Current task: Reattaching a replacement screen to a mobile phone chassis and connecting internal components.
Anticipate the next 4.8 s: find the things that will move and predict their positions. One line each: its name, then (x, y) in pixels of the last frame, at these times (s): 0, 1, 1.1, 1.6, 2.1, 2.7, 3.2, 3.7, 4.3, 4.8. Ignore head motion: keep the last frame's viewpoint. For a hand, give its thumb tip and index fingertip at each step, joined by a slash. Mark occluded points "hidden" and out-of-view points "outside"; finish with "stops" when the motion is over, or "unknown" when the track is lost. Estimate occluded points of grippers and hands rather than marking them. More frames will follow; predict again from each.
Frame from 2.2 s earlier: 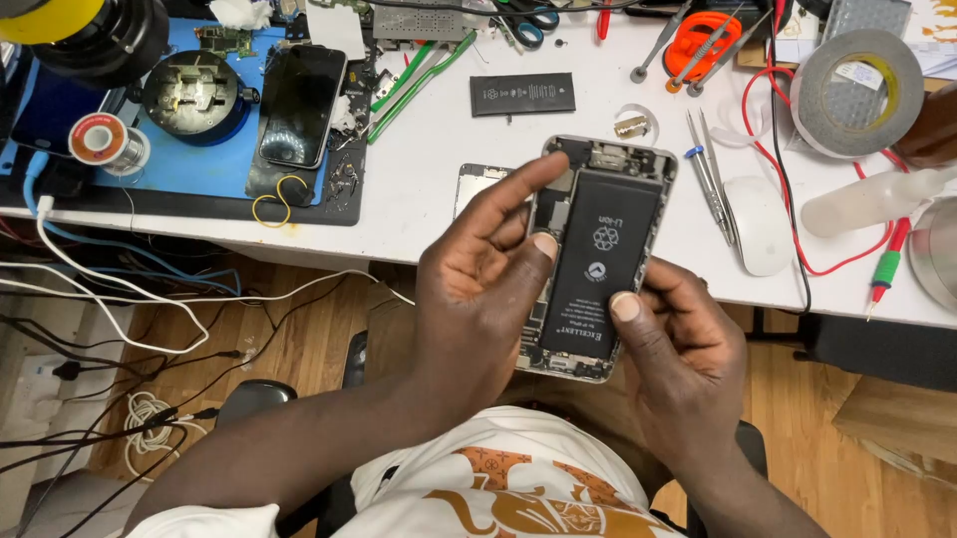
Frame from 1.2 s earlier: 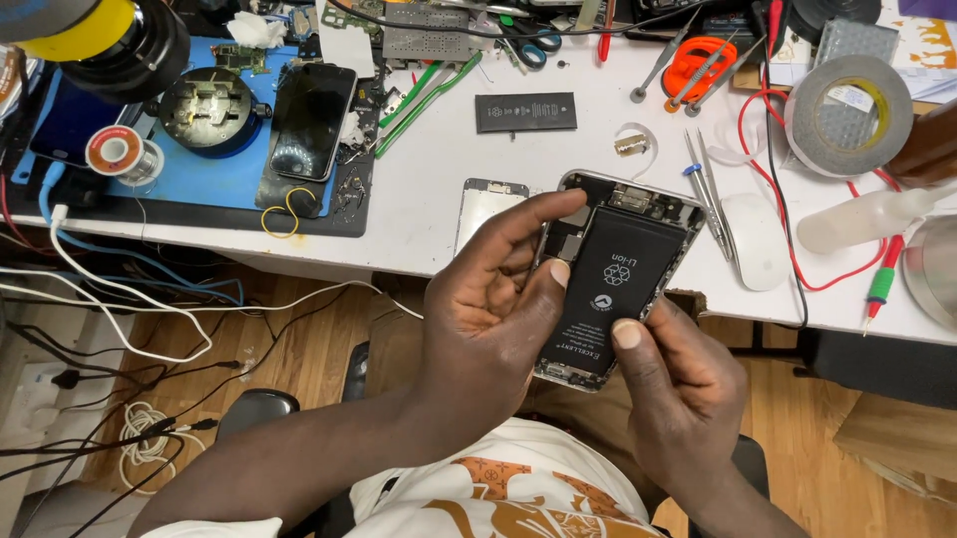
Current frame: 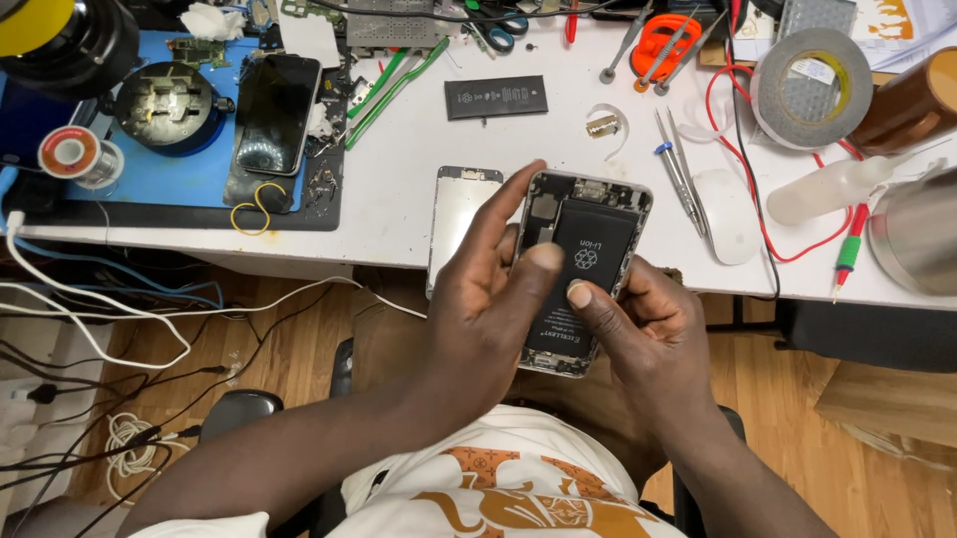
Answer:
open phone chassis with battery: (577, 275) (551, 200) (539, 199) (535, 199) (568, 230) (551, 219) (520, 193) (499, 180) (406, 136) (321, 116)
left hand: (549, 250)/(541, 166) (507, 184)/(501, 167) (518, 173)/(510, 180) (514, 196)/(501, 194) (562, 254)/(568, 245) (541, 226)/(562, 199) (527, 217)/(532, 183) (505, 208)/(504, 169) (436, 175)/(453, 147) (367, 130)/(309, 14)
right hand: (576, 291)/(566, 275) (605, 168)/(655, 122) (591, 160)/(636, 109) (587, 168)/(597, 164) (565, 203)/(597, 181) (596, 187)/(565, 164) (549, 236)/(536, 175) (524, 233)/(539, 147) (511, 297)/(507, 330) (473, 298)/(459, 294)

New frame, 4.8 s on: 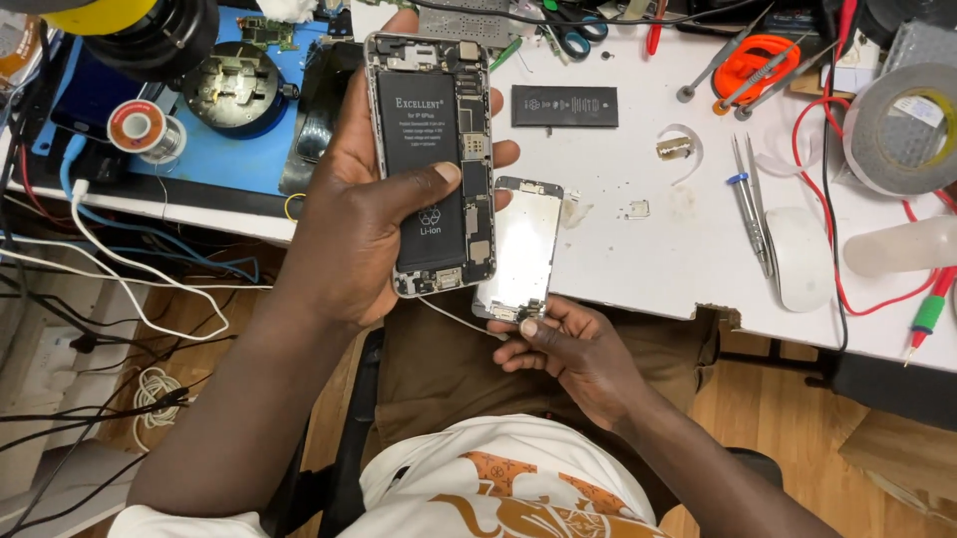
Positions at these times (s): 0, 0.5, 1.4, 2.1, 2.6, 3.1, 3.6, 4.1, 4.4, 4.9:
open phone chassis with battery: (431, 164) (496, 298) (551, 323) (560, 307) (543, 282) (530, 258) stops
phone screen with metal backplate: (522, 251) (593, 227) (557, 150) (496, 108) (550, 133) (580, 174) (693, 355) (696, 395) (667, 386) (719, 448)
left hand: (456, 161)/(403, 27) (539, 209)/(552, 227) (516, 175)/(589, 135) (434, 133)/(525, 78) (598, 248)/(561, 120) (602, 267)/(588, 172) (622, 428)/(679, 374) (607, 432)/(651, 395) (595, 417)/(627, 373) (598, 451)/(644, 417)
right hand: (522, 324)/(505, 316) (609, 347)/(571, 306) (596, 351)/(609, 301) (548, 371)/(572, 270) (522, 313)/(552, 251) (652, 273)/(659, 284) (621, 312)/(641, 321) (666, 231)/(670, 232) (688, 249)/(696, 255) (712, 266)/(715, 265)

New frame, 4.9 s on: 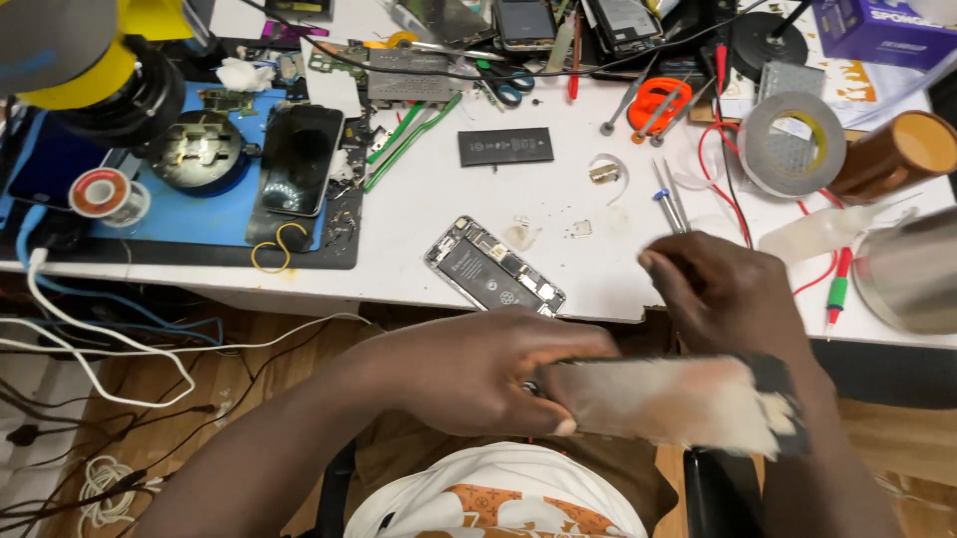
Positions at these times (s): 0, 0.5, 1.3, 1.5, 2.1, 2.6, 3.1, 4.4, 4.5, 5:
phone screen with metal backplate: (665, 402) (678, 475) (420, 42) (371, 12) (379, 22) (375, 42) (354, 37) (468, 67) (535, 123) (594, 185)
green toothbrush: (411, 139) (411, 139) (487, 173) (540, 174) (545, 177) (553, 182) (547, 209) (560, 186) (598, 163) (705, 107)
left hand: (568, 426)/(604, 391) (574, 435)/(608, 429) (471, 101)/(451, 40) (430, 68)/(403, 2) (441, 99)/(419, 39) (460, 101)/(436, 59) (452, 98)/(454, 67) (530, 170)/(496, 89) (556, 227)/(554, 134) (550, 281)/(592, 211)
right hand: (648, 263)/(651, 262) (473, 186)/(456, 177) (526, 150)/(522, 115) (507, 169)/(505, 142) (564, 190)/(540, 171) (598, 231)/(612, 150) (591, 252)/(568, 201) (598, 239)/(584, 176) (629, 215)/(618, 153) (733, 213)/(709, 108)

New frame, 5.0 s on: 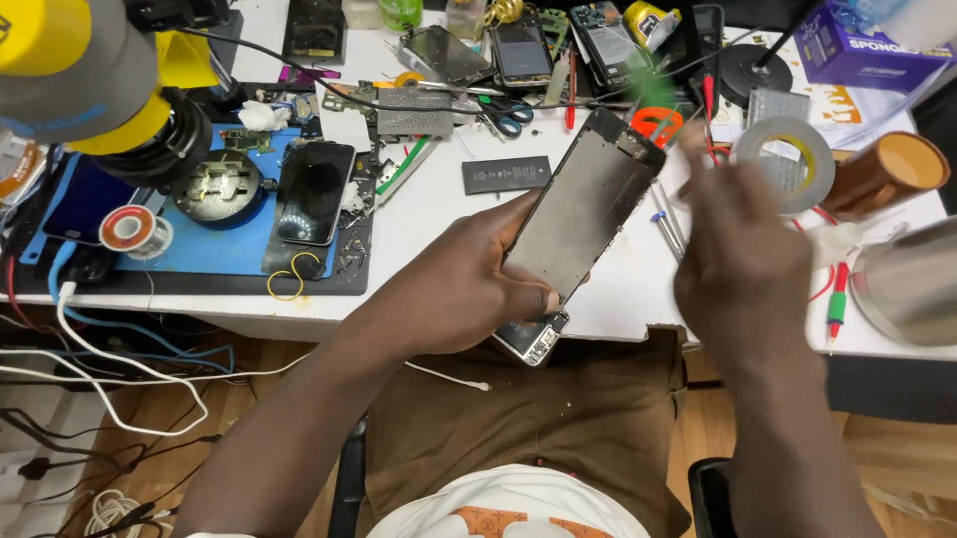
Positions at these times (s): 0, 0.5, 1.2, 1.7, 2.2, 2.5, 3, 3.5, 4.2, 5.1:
open phone chassis with battery: (526, 332) (526, 332) (484, 306) (506, 324) (500, 334) (468, 331) (456, 333) (474, 327) (488, 323) (520, 308)
phone screen with metal backplate: (585, 212) (482, 119) (452, 137) (485, 139) (514, 136) (518, 125) (549, 152) (548, 148) (540, 148) (551, 145)
green toothbrush: (680, 142) (711, 204) (704, 213) stops
left hand: (547, 303)/(584, 237) (506, 210)/(503, 132) (456, 151)/(496, 154) (474, 175)/(533, 185) (485, 187)/(541, 188) (478, 197)/(536, 167) (504, 215)/(546, 142) (511, 206)/(547, 137) (503, 191)/(539, 137) (505, 185)/(539, 147)
right hand: (719, 235)/(688, 140) (727, 234)/(711, 178) (490, 341)/(511, 297) (508, 354)/(545, 228) (500, 359)/(519, 259) (483, 356)/(491, 253) (480, 354)/(486, 247) (488, 352)/(487, 250) (493, 355)/(484, 260) (497, 356)/(487, 266)

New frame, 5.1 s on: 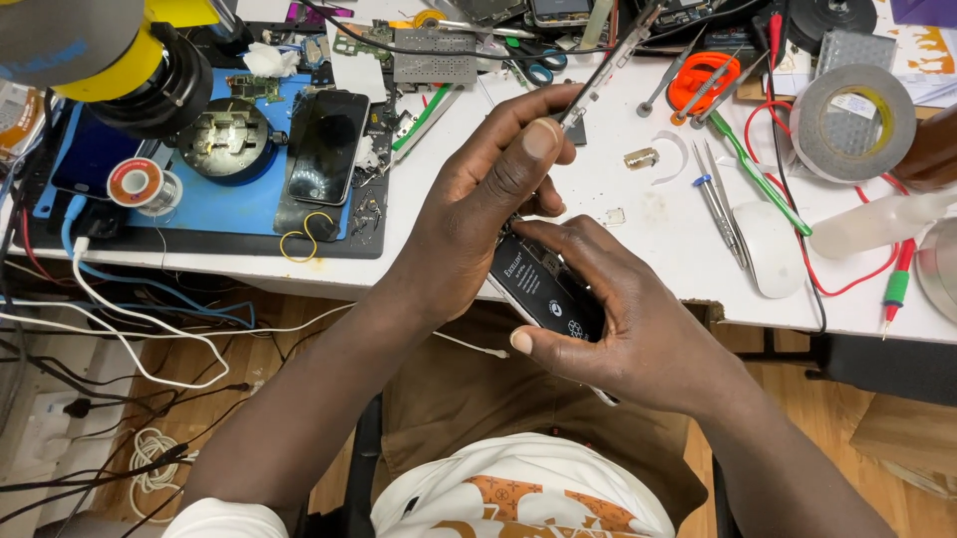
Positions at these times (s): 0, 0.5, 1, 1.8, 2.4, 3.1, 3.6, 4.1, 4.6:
open phone chassis with battery: (553, 297) (554, 298) (551, 300) (554, 303) (573, 343) (578, 391) stops
phone screen with metal backplate: (592, 90) (602, 94) (598, 86) (602, 91) (662, 152) (672, 170) (676, 167) (682, 175) (690, 192)
left hand: (535, 139)/(576, 93) (545, 145)/(581, 106) (543, 139)/(578, 103) (549, 146)/(584, 106) (600, 199)/(636, 160) (606, 200)/(650, 188) (605, 201)/(654, 183) (614, 212)/(658, 187) (623, 229)/(665, 186)
right hand: (517, 333)/(509, 233) (516, 333)/(505, 234) (513, 335)/(506, 231) (517, 340)/(508, 233) (554, 249)/(550, 251) (561, 286)/(552, 284) (561, 285)/(557, 254) (561, 285)/(559, 272) (566, 284)/(557, 279)

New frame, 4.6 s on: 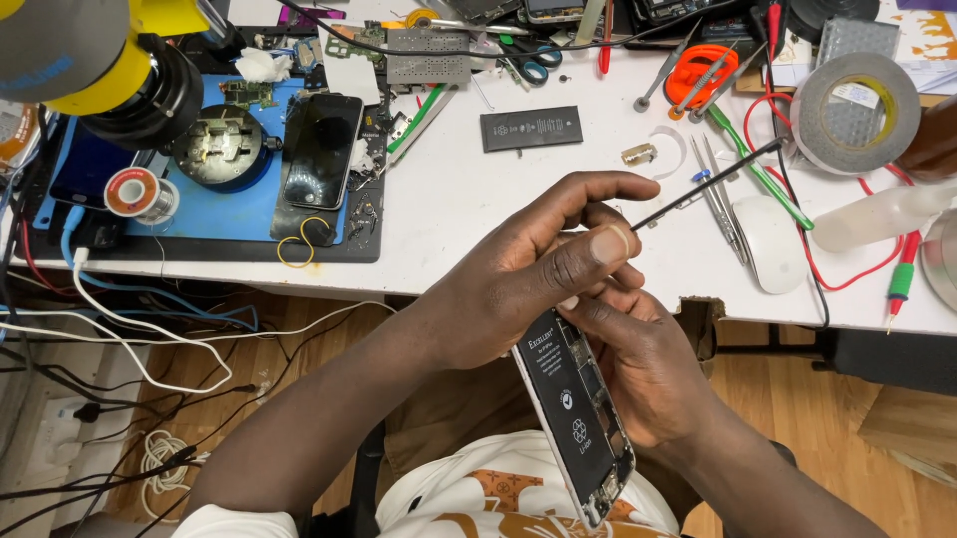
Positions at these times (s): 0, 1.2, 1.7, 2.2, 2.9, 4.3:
open phone chassis with battery: (574, 402) (574, 421) (590, 439) (590, 434) (596, 440) (598, 443)
phone screen with metal backplate: (680, 200) (711, 229) (741, 270) (721, 259) (717, 241) (736, 254)
left hand: (610, 242)/(656, 192) (619, 266)/(686, 237) (649, 300)/(713, 268) (639, 284)/(697, 261) (642, 266)/(685, 262) (649, 282)/(703, 262)
right hand: (560, 290)/(551, 285) (588, 313)/(576, 275) (590, 333)/(578, 323) (620, 339)/(606, 383) (605, 350)/(609, 340) (607, 344)/(603, 356)

